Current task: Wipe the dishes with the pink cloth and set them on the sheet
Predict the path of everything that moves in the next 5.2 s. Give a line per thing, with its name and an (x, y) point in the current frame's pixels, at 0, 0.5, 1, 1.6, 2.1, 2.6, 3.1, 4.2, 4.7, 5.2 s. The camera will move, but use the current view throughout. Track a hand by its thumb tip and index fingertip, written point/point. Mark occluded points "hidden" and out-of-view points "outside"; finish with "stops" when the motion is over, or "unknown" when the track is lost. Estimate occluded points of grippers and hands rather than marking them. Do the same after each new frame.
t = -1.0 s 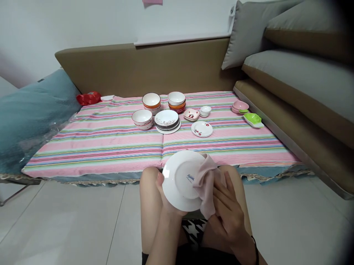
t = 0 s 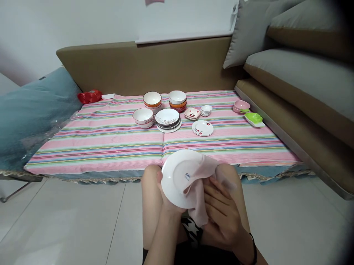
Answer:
white plate with red flowers: (184, 179) (184, 169) (180, 128) (181, 130) (185, 130) (181, 127) (186, 127) (184, 128) (183, 130) (181, 133)
pink cloth: (200, 186) (195, 173) (186, 128) (184, 124) (187, 132) (190, 135) (193, 139) (188, 124) (184, 126) (185, 134)
left hand: (163, 168)/(186, 164) (167, 159)/(186, 156) (168, 121)/(182, 118) (176, 122)/(185, 123) (187, 125)/(191, 124) (192, 133)/(180, 116) (177, 119)/(182, 122) (177, 120)/(181, 128) stops
right hand: (202, 211)/(192, 202) (198, 184)/(188, 174) (186, 137)/(180, 133) (185, 130)/(179, 127) (186, 127)/(187, 120) unknown

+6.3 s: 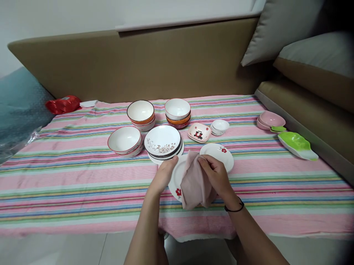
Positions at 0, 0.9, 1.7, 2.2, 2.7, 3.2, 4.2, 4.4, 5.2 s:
white plate with red flowers: (187, 179) (184, 161) (186, 175) (185, 168) (186, 171) (187, 177) (189, 181) (188, 182) (188, 185)
pink cloth: (196, 183) (195, 172) (196, 181) (198, 174) (196, 179) (197, 183) (199, 188) (199, 189) (199, 192)
left hand: (178, 155)/(185, 165) (164, 150)/(173, 150) (176, 153)/(186, 163) (168, 150)/(177, 150) (172, 151)/(180, 153) (178, 154)/(188, 159) (187, 159)/(188, 173) (187, 159)/(189, 174) (192, 165)/(186, 177)
right hand: (199, 159)/(197, 163) (205, 154)/(203, 162) (201, 158)/(209, 168) (208, 154)/(205, 162) (202, 157)/(201, 162) (201, 159)/(202, 153) (200, 161)/(203, 158) (199, 162)/(202, 157) (194, 168)/(190, 159)

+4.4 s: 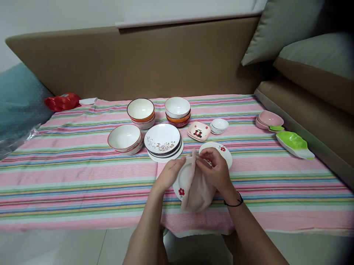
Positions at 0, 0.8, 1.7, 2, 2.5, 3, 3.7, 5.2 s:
white plate with red flowers: (188, 179) (187, 182) (187, 182) (187, 181) (188, 172) (184, 159) (189, 168) (184, 159)
pink cloth: (197, 186) (198, 189) (197, 189) (197, 188) (195, 183) (195, 178) (197, 181) (193, 176)
left hand: (186, 157)/(188, 172) (192, 163)/(185, 174) (192, 162)/(187, 175) (189, 158)/(186, 173) (175, 150)/(182, 163) (159, 149)/(169, 148) (175, 149)/(183, 161) (162, 146)/(172, 150)
right hand: (198, 160)/(201, 155) (193, 166)/(190, 157) (192, 163)/(190, 163) (191, 163)/(189, 162) (199, 155)/(197, 160) (202, 152)/(204, 163) (204, 153)/(205, 163) (199, 155)/(201, 160)

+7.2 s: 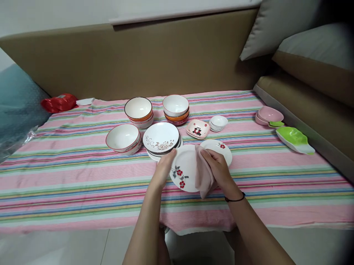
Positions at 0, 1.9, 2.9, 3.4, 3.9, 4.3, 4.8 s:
white plate with red flowers: (190, 169) hidden (297, 143) (323, 171) (311, 169) (244, 140) (240, 122)
right hand: (202, 151)/(207, 161) (224, 166)/(224, 167) (296, 153)/(291, 157) (304, 174)/(303, 169) (296, 168)/(285, 166) (252, 146)/(247, 148) (242, 127)/(239, 129)

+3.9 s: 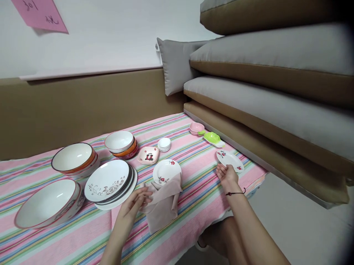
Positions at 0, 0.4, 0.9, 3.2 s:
white plate with red flowers: (230, 160) (190, 155) (185, 140) (202, 174)
pink cloth: (163, 204) (162, 204) (161, 206) outside
right hand: (225, 163)/(219, 164) (197, 157)/(195, 160) (187, 144)/(187, 146) (242, 259)/(224, 236)

